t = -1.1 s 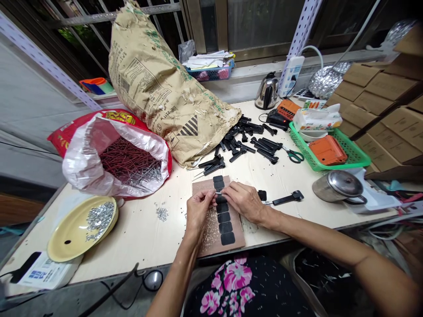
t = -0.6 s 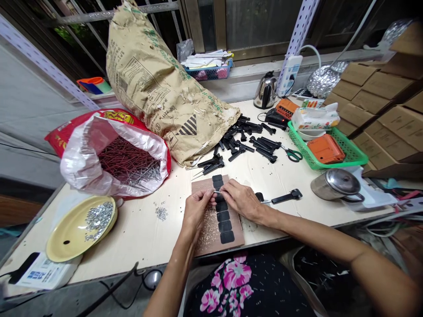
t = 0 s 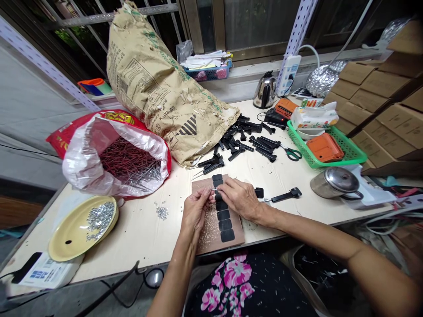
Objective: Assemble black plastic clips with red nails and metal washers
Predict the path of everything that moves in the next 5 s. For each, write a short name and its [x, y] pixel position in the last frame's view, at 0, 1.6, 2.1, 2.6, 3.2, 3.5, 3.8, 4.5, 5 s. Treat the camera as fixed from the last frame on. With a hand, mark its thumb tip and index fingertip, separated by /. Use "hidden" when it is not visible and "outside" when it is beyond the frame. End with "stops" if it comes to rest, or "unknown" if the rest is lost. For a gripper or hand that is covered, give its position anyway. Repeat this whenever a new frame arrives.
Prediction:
black plastic clip with nail: [243, 192] [243, 180] [243, 179] [244, 180] [258, 195] hidden hidden hidden [285, 187]
black plastic clip with nail: [208, 162] [208, 162] [208, 162] [208, 162] [208, 162] [208, 162] [206, 164] [200, 171] [206, 190]
left hand: [213, 190]/[212, 191] [208, 200]/[206, 188] [208, 201]/[205, 189] [207, 200]/[205, 189] [206, 202]/[205, 190] [207, 202]/[206, 190] [163, 212]/[165, 203] [151, 204]/[155, 205] [167, 197]/[172, 194]
right hand: [221, 191]/[220, 191] [226, 189]/[228, 191] [226, 197]/[225, 202] [227, 200]/[226, 200] [240, 207]/[240, 209] [230, 182]/[231, 181] [194, 170]/[195, 169] [187, 180]/[180, 178] [183, 196]/[179, 194]

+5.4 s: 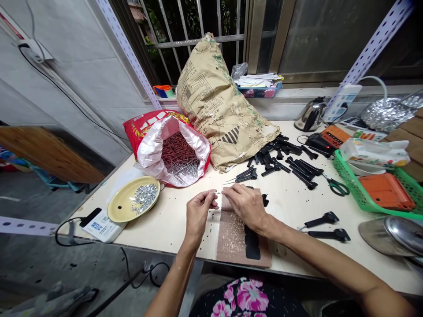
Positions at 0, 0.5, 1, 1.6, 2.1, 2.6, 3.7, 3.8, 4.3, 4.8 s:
black plastic clip with nail: [250, 197] [253, 202] [258, 206] [277, 195] [278, 205] [276, 215] hidden hidden hidden [323, 218]
black plastic clip with nail: [247, 178] [247, 178] [247, 178] [247, 178] [247, 178] [247, 178] [245, 179] [245, 178] [241, 180] [246, 198]
left hand: [215, 193]/[216, 192] [220, 195]/[221, 195] [226, 198]/[228, 199] [237, 209]/[236, 197] [237, 208]/[237, 196] unknown
right hand: [227, 196]/[225, 195] [230, 198]/[230, 199] [238, 201]/[238, 202] [258, 205]/[259, 208] [262, 211]/[260, 216] [259, 217]/[259, 222] [235, 176]/[237, 178] [235, 174]/[236, 174] [226, 184]/[218, 181] [225, 197]/[217, 194]

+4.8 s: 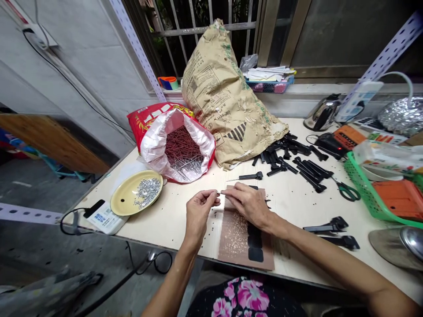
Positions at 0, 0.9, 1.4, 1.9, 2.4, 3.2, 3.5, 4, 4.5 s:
black plastic clip with nail: [251, 198] [260, 205] [263, 205] [262, 209] [265, 210] [284, 221] [286, 217] [295, 206] [313, 211]
left hand: [217, 193]/[217, 191] [228, 199]/[227, 199] [229, 201]/[229, 200] [230, 201]/[230, 201] [237, 203]/[236, 204] [241, 206]/[241, 195] stops
right hand: [229, 197]/[222, 193] [238, 201]/[237, 202] [238, 203]/[239, 203] [239, 205]/[237, 204] [244, 207]/[239, 204] [262, 216]/[259, 221] [262, 213]/[260, 217] [264, 209]/[263, 211] [279, 197]/[277, 195]

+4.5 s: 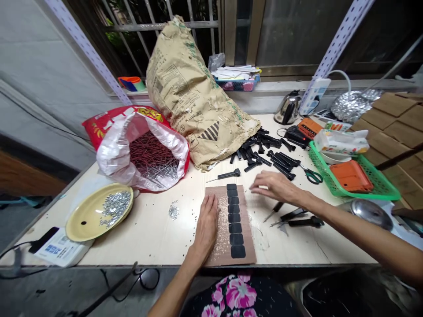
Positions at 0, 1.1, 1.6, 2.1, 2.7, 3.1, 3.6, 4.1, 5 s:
black plastic clip with nail: [229, 174] [222, 193] [225, 202] [229, 201] [231, 204] [239, 206] [261, 202] [268, 198] [284, 189]
left hand: [219, 208]/[220, 197] [175, 199]/[175, 201] [190, 199]/[190, 199] [195, 200]/[195, 198] [200, 201]/[200, 201] [208, 201]/[208, 199] [221, 209]/[219, 196] stops
right hand: [253, 192]/[252, 191] [204, 195]/[195, 191] [204, 202]/[196, 199] [206, 201]/[206, 201] [211, 202]/[210, 202] [222, 201]/[220, 201] [241, 208]/[240, 209] unknown

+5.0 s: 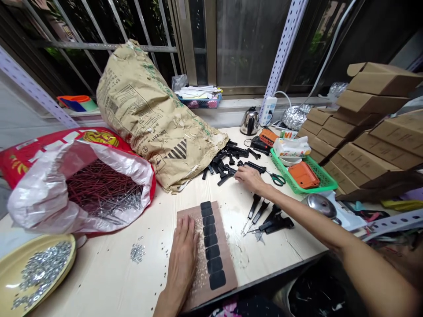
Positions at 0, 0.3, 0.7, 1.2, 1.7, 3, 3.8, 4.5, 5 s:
bunch of black plastic clips: hidden hidden [221, 187] [208, 172] [205, 183] [213, 185] [194, 188] [101, 254] [110, 245]
left hand: [196, 234]/[195, 217] [211, 211]/[209, 197] [214, 191]/[220, 179] [214, 175]/[215, 175] [217, 178]/[217, 177] [218, 179]/[220, 179] [197, 184]/[201, 181] [114, 244]/[109, 242] [117, 234]/[121, 229]
right hand: [236, 179]/[235, 182] [228, 174]/[224, 176] [225, 186]/[221, 174] [228, 171]/[229, 164] [232, 168]/[230, 166] [228, 179]/[220, 176] [203, 184]/[201, 180] [109, 202]/[113, 200] [133, 239]/[126, 234]

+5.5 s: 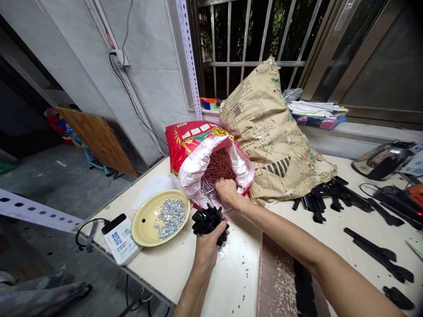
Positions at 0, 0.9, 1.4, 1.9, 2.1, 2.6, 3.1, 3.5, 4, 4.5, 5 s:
bunch of black plastic clips: [210, 221] [216, 219] [222, 230] [210, 224] [204, 223] [207, 221] [206, 222] [208, 216] [211, 213] [206, 216] [203, 214]
red nail: hidden hidden hidden hidden hidden hidden hidden [231, 187] [236, 199] hidden hidden
left hand: [227, 221]/[222, 214] [231, 224]/[224, 215] [225, 237]/[225, 224] [228, 232]/[222, 223] [224, 228]/[219, 221] [224, 227]/[218, 218] [224, 225]/[216, 217] [224, 221]/[214, 211] [227, 220]/[219, 211] [224, 220]/[214, 207] [220, 219]/[212, 207]

